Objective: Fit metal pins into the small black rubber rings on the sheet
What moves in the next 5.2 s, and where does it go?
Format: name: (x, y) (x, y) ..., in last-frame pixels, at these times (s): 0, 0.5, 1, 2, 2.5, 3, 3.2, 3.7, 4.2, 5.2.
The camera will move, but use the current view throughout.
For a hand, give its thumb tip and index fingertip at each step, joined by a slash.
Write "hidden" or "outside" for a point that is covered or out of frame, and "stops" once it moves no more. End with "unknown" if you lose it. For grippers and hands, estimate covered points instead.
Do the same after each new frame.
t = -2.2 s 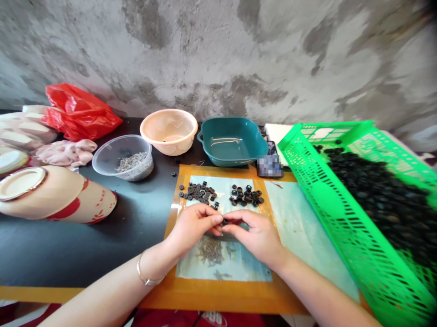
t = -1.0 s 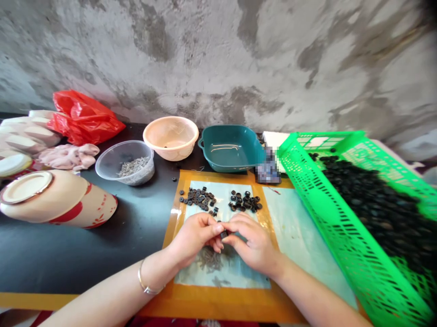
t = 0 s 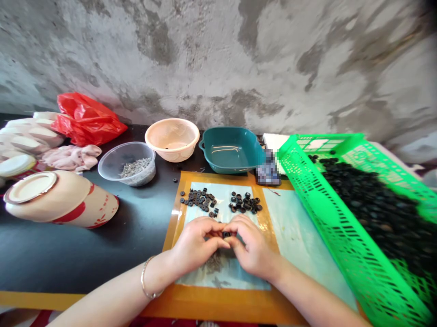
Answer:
left hand: (231, 244)/(229, 233) (231, 238)/(229, 232) (228, 228)/(228, 235) (221, 225)/(222, 223) (218, 224)/(221, 222) (224, 227)/(224, 225) (229, 231)/(225, 232) (229, 228)/(220, 236) (227, 227)/(216, 237) (225, 221)/(223, 221)
right hand: (230, 235)/(225, 236) (232, 239)/(227, 232) (233, 242)/(227, 234) (236, 255)/(235, 254) (234, 257)/(237, 262) (233, 234)/(229, 232) (229, 234)/(227, 231) (227, 234)/(227, 231) (228, 232)/(224, 230) (227, 223)/(229, 224)

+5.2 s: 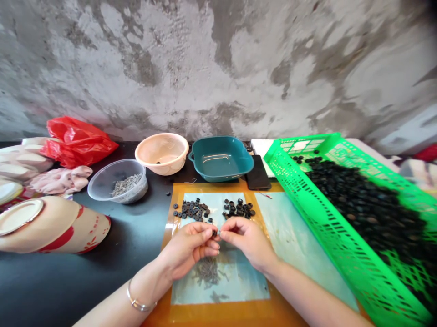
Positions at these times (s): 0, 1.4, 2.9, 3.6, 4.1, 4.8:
small black rubber ring: (237, 227) (237, 227) (222, 237) (222, 241) (219, 244) (218, 249)
left hand: (216, 231)/(215, 231) (217, 231)/(214, 228) (222, 240)/(219, 235) (222, 238)/(220, 241) (218, 237)/(216, 244) (217, 242)/(213, 250)
right hand: (220, 233)/(222, 233) (238, 219)/(240, 220) (223, 242)/(218, 233) (219, 247)/(218, 240) (220, 248)/(218, 239) (219, 254)/(221, 247)

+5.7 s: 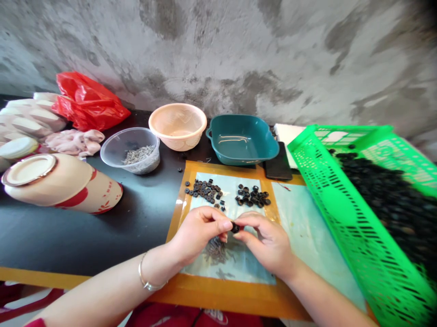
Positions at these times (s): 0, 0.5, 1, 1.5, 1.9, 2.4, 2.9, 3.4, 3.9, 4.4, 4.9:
small black insert piece: hidden hidden hidden hidden hidden hidden hidden hidden (215, 210) (219, 211) (226, 219)
small metal pin: hidden hidden hidden hidden hidden hidden hidden hidden hidden (226, 230) (231, 221)
left hand: (235, 224)/(229, 231) (235, 224)/(228, 231) (237, 223)/(228, 235) (236, 224)/(232, 231) (235, 224)/(236, 228) (234, 223)/(229, 229) (241, 242)/(239, 220) (238, 232)/(236, 210) (218, 212)/(220, 209) (217, 213)/(224, 209) (224, 222)/(234, 219)
right hand: (236, 231)/(235, 225) (236, 233)/(235, 225) (233, 234)/(230, 223) (236, 233)/(230, 220) (235, 234)/(226, 217) (233, 232)/(226, 219) (237, 228)/(232, 226) (238, 228)/(232, 219) (260, 213)/(255, 208) (230, 228)/(230, 230) (235, 220)/(233, 222)

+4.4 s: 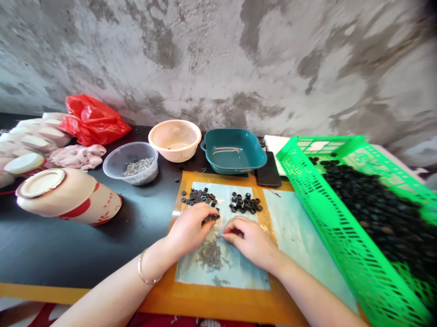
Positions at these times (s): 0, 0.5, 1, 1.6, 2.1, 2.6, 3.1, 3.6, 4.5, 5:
small black rubber ring: hidden hidden hidden (240, 207) (231, 219) (228, 225) (228, 229) (231, 237) (229, 240) (229, 241)
small black insert piece: (214, 218) (220, 226) (222, 225) (224, 223) (222, 221) (223, 224) hidden hidden hidden hidden
small metal pin: (221, 236) (225, 226) hidden hidden hidden hidden hidden hidden hidden hidden
left hand: (212, 220)/(219, 216) (218, 228)/(227, 225) (220, 232)/(231, 226) (225, 226)/(224, 220) (224, 225)/(221, 218) (226, 228)/(222, 222) (226, 231)/(225, 227) (229, 239)/(229, 233) (229, 242)/(222, 235) (230, 242)/(221, 236)
right hand: (224, 234)/(224, 236) (228, 226)/(227, 228) (228, 230)/(228, 235) (240, 209)/(237, 204) (232, 223)/(227, 214) (228, 230)/(228, 222) (228, 235)/(228, 227) (227, 246)/(229, 234) (229, 246)/(229, 237) (228, 249)/(223, 232)

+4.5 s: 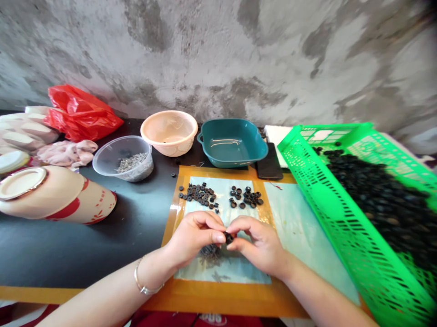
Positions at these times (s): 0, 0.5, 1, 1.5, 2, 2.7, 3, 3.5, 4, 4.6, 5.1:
small black rubber ring: (228, 238) (228, 238) (230, 240) (231, 232) (230, 233) (231, 227) (230, 227) (238, 230) (344, 183) hidden hidden
small metal pin: hidden hidden hidden hidden hidden hidden hidden hidden hidden (217, 234) (220, 225)
left hand: (228, 240)/(221, 232) (229, 240)/(220, 234) (233, 236)/(226, 234) (237, 247)/(233, 223) (237, 247)/(233, 224) (235, 236)/(231, 220) (230, 227)/(227, 233) (228, 221)/(230, 222) (204, 197)/(206, 195) (201, 218)/(205, 218) (213, 222)/(220, 219)
right hand: (228, 244)/(228, 234) (228, 247)/(222, 229) (229, 245)/(220, 231) (231, 237)/(227, 230) (232, 234)/(229, 231) (230, 231)/(227, 225) (226, 235)/(222, 221) (235, 232)/(231, 226) (358, 189)/(336, 174) (220, 235)/(219, 237) (225, 229)/(221, 225)

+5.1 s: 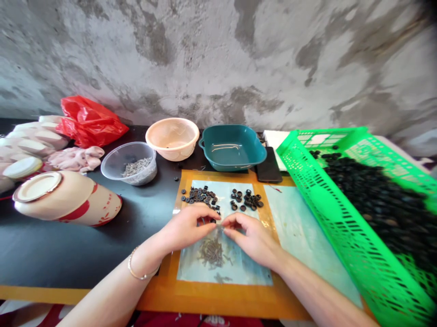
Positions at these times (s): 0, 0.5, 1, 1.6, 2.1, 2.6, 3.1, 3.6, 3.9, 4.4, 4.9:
small black rubber ring: hidden hidden hidden hidden (234, 206) (235, 208) (231, 215) (228, 221) (228, 223) (228, 222) (227, 226)
small black insert piece: (211, 222) (218, 226) (222, 224) (224, 223) (221, 219) (221, 218) (219, 215) (223, 219) hidden hidden hidden
left hand: (214, 223)/(221, 221) (218, 230)/(220, 227) (223, 225)/(222, 221) (227, 227)/(220, 221) (226, 223)/(218, 217) (225, 223)/(221, 215) (222, 217)/(219, 211) (226, 223)/(221, 216) (226, 224)/(223, 217) (226, 225)/(223, 218) (227, 224)/(222, 225)
right hand: (226, 230)/(222, 227) (226, 226)/(221, 224) (228, 222)/(230, 219) (228, 224)/(228, 227) (236, 211)/(235, 203) (234, 211)/(235, 205) (232, 218)/(225, 210) (228, 225)/(228, 219) (227, 227)/(226, 219) (227, 226)/(226, 220) (224, 231)/(224, 224)

